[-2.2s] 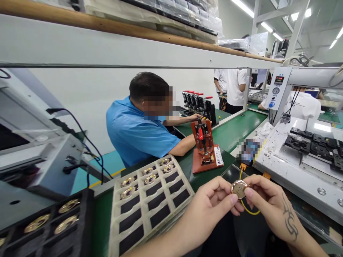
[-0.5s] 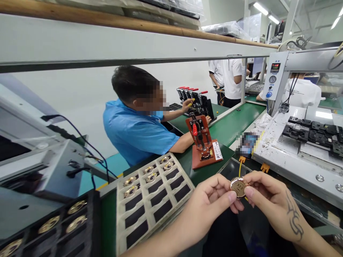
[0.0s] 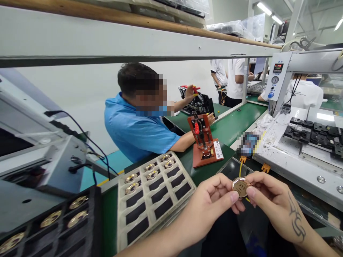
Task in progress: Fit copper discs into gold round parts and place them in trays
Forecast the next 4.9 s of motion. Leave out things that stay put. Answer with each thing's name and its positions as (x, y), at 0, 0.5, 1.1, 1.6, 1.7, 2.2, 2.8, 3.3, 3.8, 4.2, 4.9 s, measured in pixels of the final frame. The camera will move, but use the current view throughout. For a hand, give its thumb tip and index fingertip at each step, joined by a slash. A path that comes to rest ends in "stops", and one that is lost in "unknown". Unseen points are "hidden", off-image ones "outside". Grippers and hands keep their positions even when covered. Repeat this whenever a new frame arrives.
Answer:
gold round part with copper disc: (240, 188) (240, 189) (244, 189) (247, 190) (247, 190) (256, 189) (272, 188) (277, 189) (276, 189) stops
left hand: (243, 193)/(235, 197) (244, 194)/(235, 198) (248, 195)/(238, 198) (250, 197)/(239, 198) (250, 196)/(240, 197) (260, 196)/(249, 197) (279, 196)/(268, 198) (283, 197)/(270, 198) (281, 198)/(268, 200) (280, 197)/(267, 199) (278, 196)/(267, 198)
right hand: (245, 188)/(239, 187) (245, 189)/(240, 190) (249, 191)/(245, 188) (252, 193)/(248, 188) (253, 193)/(249, 188) (262, 191)/(258, 188) (278, 189)/(271, 186) (282, 191)/(274, 187) (281, 191)/(273, 188) (281, 190)/(271, 187) (279, 186)/(270, 186)

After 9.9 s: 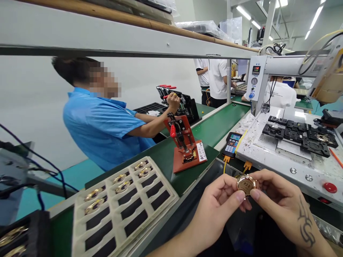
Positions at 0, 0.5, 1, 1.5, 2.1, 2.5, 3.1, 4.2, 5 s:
gold round part with copper disc: (246, 185) (247, 185) (250, 186) (249, 186) (249, 186) (249, 186) (248, 185) (250, 186) (252, 189)
right hand: (250, 190)/(247, 180) (252, 188)/(249, 180) (255, 187)/(252, 179) (255, 186)/(251, 179) (253, 185)/(249, 177) (253, 186)/(249, 178) (253, 183)/(248, 178) (255, 179)/(249, 180) (252, 189)/(249, 185)

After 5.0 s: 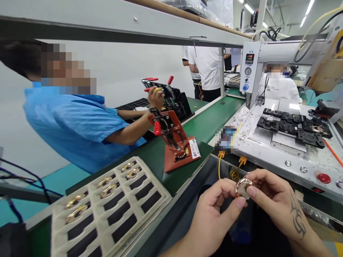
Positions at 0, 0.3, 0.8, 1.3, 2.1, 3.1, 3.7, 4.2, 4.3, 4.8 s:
gold round part with copper disc: (244, 188) (244, 189) (236, 189) (237, 193) (237, 194) (248, 192) stops
left hand: (243, 199)/(239, 204) (244, 196)/(240, 200) (235, 181)/(232, 190) (238, 192)/(234, 200) (236, 194)/(233, 202) unknown
right hand: (245, 189)/(242, 185) (244, 188)/(243, 185) (237, 192)/(238, 195) (240, 188)/(237, 191) (242, 191)/(239, 189) (249, 190)/(246, 188) (250, 189)/(247, 189) (249, 191)/(246, 190) stops

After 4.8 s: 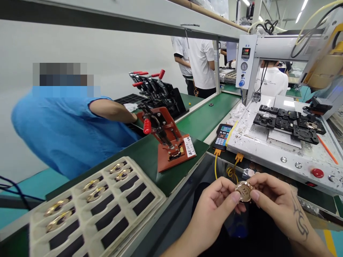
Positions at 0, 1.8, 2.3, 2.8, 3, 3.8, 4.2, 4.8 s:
gold round part with copper disc: (244, 191) outside outside outside hidden hidden hidden hidden
gold round part: (123, 175) (123, 175) (118, 178) (155, 168) (213, 168) outside outside (307, 124)
gold round part: (312, 126) (312, 126) (312, 126) (312, 126) (312, 126) (314, 123) (313, 123) (301, 106)
left hand: (243, 192)/(239, 199) outside (105, 180)/(101, 177) (151, 168)/(154, 170) (206, 172)/(214, 173) (315, 127)/(311, 122) (319, 125)/(313, 122) (300, 114)/(297, 109)

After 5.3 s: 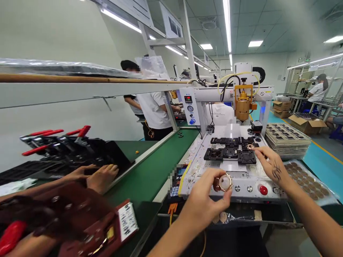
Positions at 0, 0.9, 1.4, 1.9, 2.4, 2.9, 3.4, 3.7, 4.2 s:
gold round part: (251, 148) (244, 149) stops
gold round part: (225, 183) (213, 222) (211, 225) (212, 227) (212, 229) (214, 228) (216, 227) (217, 225) (202, 222)
left hand: (226, 188)/(227, 175) (232, 234)/(221, 214) (232, 240)/(221, 217) (233, 248)/(221, 221) (231, 248)/(220, 223) (233, 247)/(222, 224) (237, 245)/(226, 224) (231, 241)/(226, 221) (203, 234)/(202, 220)
right hand: (254, 151)/(249, 153) (232, 219)/(226, 206) (232, 225)/(225, 214) (234, 229)/(226, 219) (234, 229)/(227, 220) (234, 229)/(227, 219) (234, 230)/(229, 219) (235, 229)/(230, 220) (278, 185)/(287, 181)

